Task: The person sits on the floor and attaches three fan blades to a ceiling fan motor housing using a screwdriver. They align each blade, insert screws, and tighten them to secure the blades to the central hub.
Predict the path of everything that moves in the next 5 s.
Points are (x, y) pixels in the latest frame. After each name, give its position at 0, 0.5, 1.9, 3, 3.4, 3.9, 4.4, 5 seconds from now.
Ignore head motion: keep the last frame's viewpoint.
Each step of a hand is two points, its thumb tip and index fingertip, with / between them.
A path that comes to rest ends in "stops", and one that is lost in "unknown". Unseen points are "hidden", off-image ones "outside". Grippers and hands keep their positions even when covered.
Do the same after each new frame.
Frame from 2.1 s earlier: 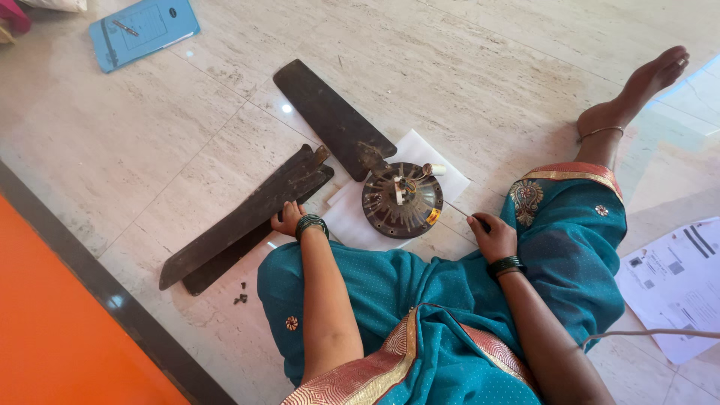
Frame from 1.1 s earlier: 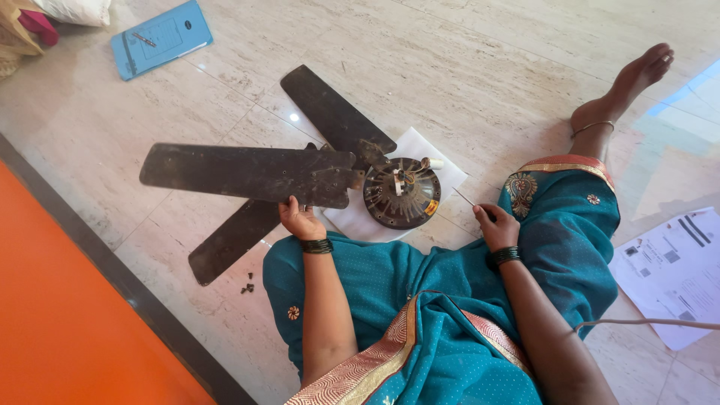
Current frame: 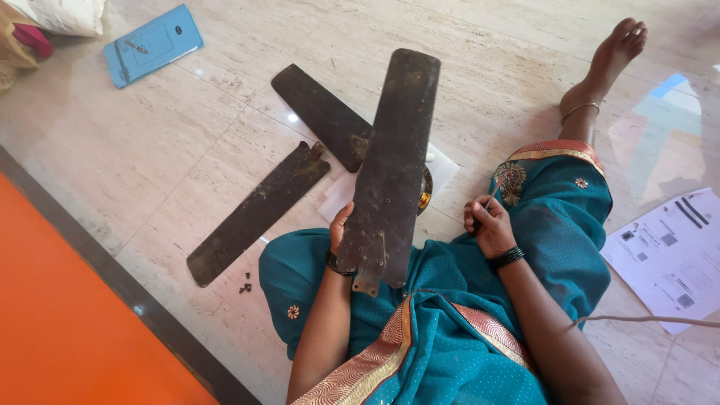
dark brown fan blade: (390, 171) (429, 182) (583, 154) (554, 160) (544, 165) (549, 168) stops
black-handled screwdriver: (481, 214) (476, 211) (571, 196) (551, 187) (534, 203) (498, 204) (488, 204) (486, 201)
left hand: (350, 203)/(367, 202) (374, 207)/(390, 211) (386, 203)/(376, 187) (387, 212)/(379, 194) (368, 205)/(360, 194) (252, 218)/(246, 213) (252, 272)/(240, 261) (246, 275)/(243, 270)
right hand: (477, 204)/(476, 202) (467, 211)/(460, 200) (564, 179)/(569, 182) (534, 177)/(534, 179) (522, 197)/(528, 192) (487, 206)/(491, 201) (478, 207)/(482, 203) (477, 205)/(481, 200)

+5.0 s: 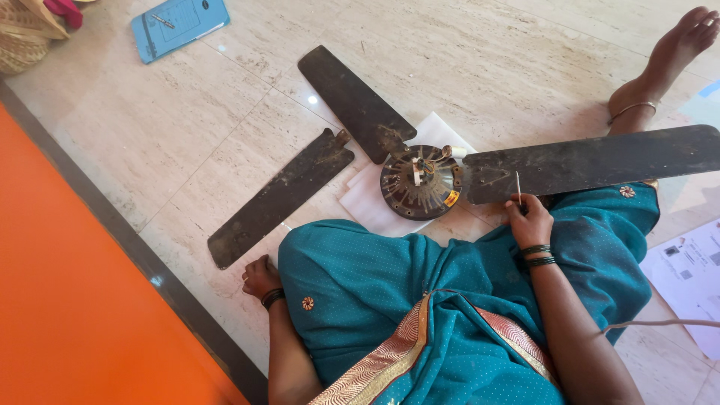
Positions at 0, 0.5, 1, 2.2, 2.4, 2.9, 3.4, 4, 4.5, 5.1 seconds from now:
black-handled screwdriver: (520, 199) (531, 202) (541, 204) stops
small dark screw: hidden (299, 196) (431, 202) (457, 177) hidden hidden hidden hidden hidden hidden
left hand: (269, 261)/(266, 257) (291, 196)/(290, 190) (423, 214)/(425, 204) (447, 187)/(449, 182) (447, 187)/(449, 181) (448, 188)/(453, 183) (448, 188)/(452, 183) (449, 187)/(456, 183) (452, 188)/(455, 186) (448, 190)/(458, 190)
right hand: (509, 202)/(514, 197) (517, 202)/(522, 200) (527, 196)/(549, 198) stops

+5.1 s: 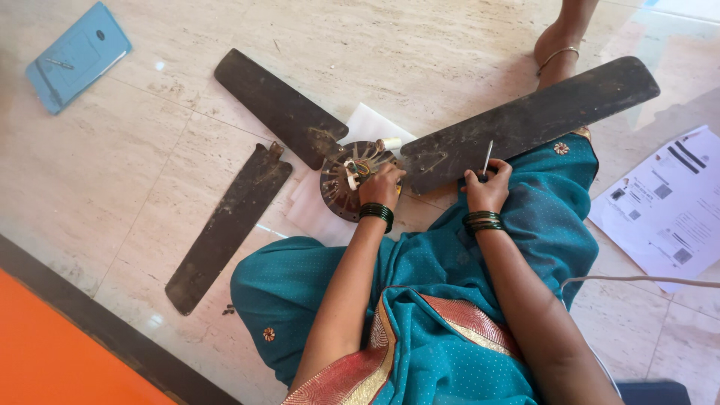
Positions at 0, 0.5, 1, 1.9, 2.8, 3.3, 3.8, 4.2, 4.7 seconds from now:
black-handled screwdriver: (485, 170) (483, 171) (475, 170) (401, 149) (393, 148) (386, 153) stops
left hand: (394, 177)/(404, 174) (392, 175)/(401, 169) (398, 176)/(394, 160) (407, 216)/(398, 191) (410, 216)/(400, 192) (413, 216)/(404, 193) (409, 217)/(402, 195) stops
right hand: (469, 171)/(489, 164) (468, 171)/(487, 164) (466, 175)/(478, 158) (406, 147)/(401, 126) (396, 143)/(393, 123) (389, 135)/(386, 127) (386, 142)/(389, 134) stops

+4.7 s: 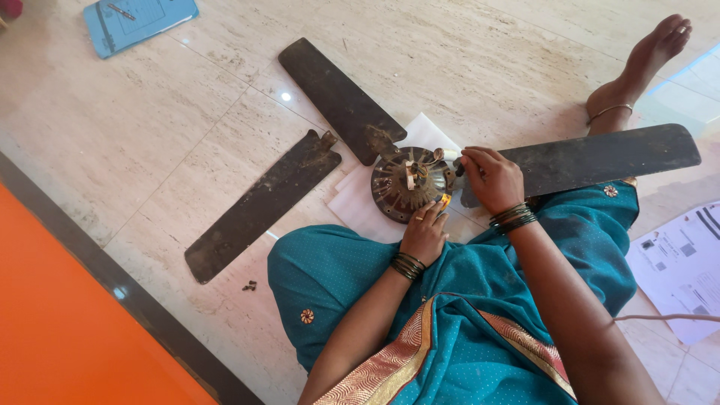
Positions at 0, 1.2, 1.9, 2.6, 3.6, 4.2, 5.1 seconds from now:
right hand: (462, 158)/(463, 152) (467, 154)/(466, 141) (454, 161)/(454, 150) (457, 165)/(458, 150) (450, 165)/(452, 152) (470, 158)/(472, 140) (463, 163)/(467, 152)

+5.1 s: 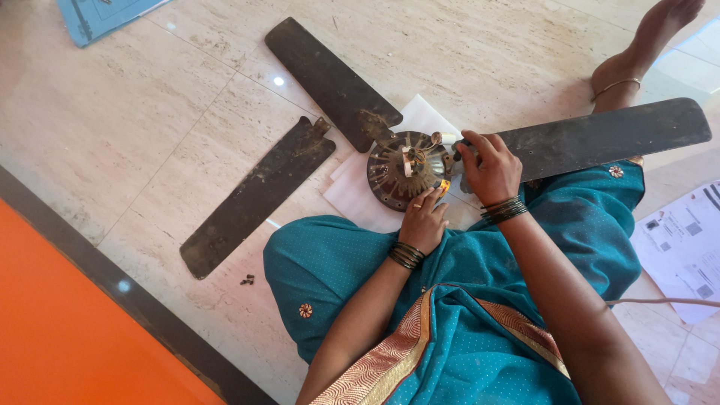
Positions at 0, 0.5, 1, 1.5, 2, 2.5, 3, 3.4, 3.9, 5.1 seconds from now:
black-handled screwdriver: (458, 155) (459, 155) (459, 154) (457, 155) (450, 156) (455, 157) (457, 156) (462, 161) (464, 166) (464, 209)
left hand: (447, 222)/(447, 204) (448, 223)/(447, 205) (448, 223)/(447, 204) (448, 223)/(447, 204) (448, 222)/(447, 203) (448, 222)/(448, 203) (447, 221)/(447, 203) (432, 213)/(431, 198) (367, 206)/(361, 192) (264, 273)/(254, 271)
right hand: (461, 146)/(466, 135) (462, 149)/(468, 140) (457, 147)/(458, 141) (455, 148)/(456, 139) (449, 145)/(447, 138) (453, 144)/(458, 139) (451, 152)/(461, 146) (464, 158)/(466, 148) (468, 164)/(468, 146) (464, 211)/(466, 196)

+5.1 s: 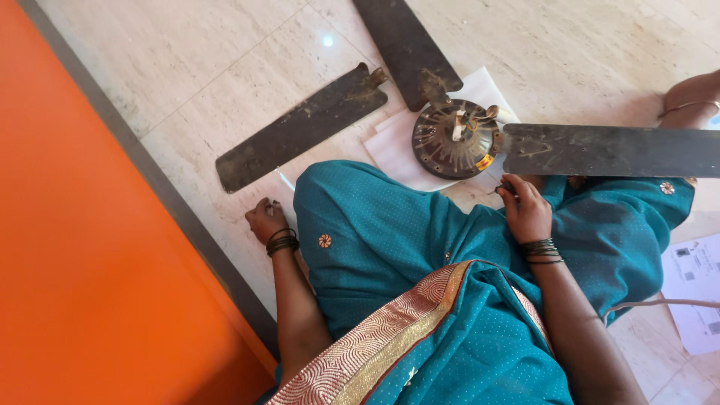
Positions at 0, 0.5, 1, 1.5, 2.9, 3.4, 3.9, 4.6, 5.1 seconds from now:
black-handled screwdriver: (501, 188) (506, 195) (508, 193) (508, 189) (505, 194) (517, 181) (516, 140) (553, 150) (550, 158)
small dark screw: hidden hidden hidden (313, 145) (484, 178) (502, 172) (502, 139) (492, 148) (494, 148)
left hand: (277, 205)/(267, 201) (272, 205)/(269, 202) (280, 201)/(270, 201) (313, 146)/(304, 140) (485, 185)/(492, 152) (489, 186)/(495, 166) (487, 195)/(493, 183) (488, 199)/(492, 186) (486, 202)/(493, 188)
right hand: (500, 190)/(506, 176) (498, 196)/(504, 183) (501, 197)/(507, 183) (499, 192)/(504, 178) (489, 189)/(487, 174) (502, 177)/(507, 166) (504, 141)/(505, 135) (498, 146)/(495, 147) (495, 148)/(502, 148)

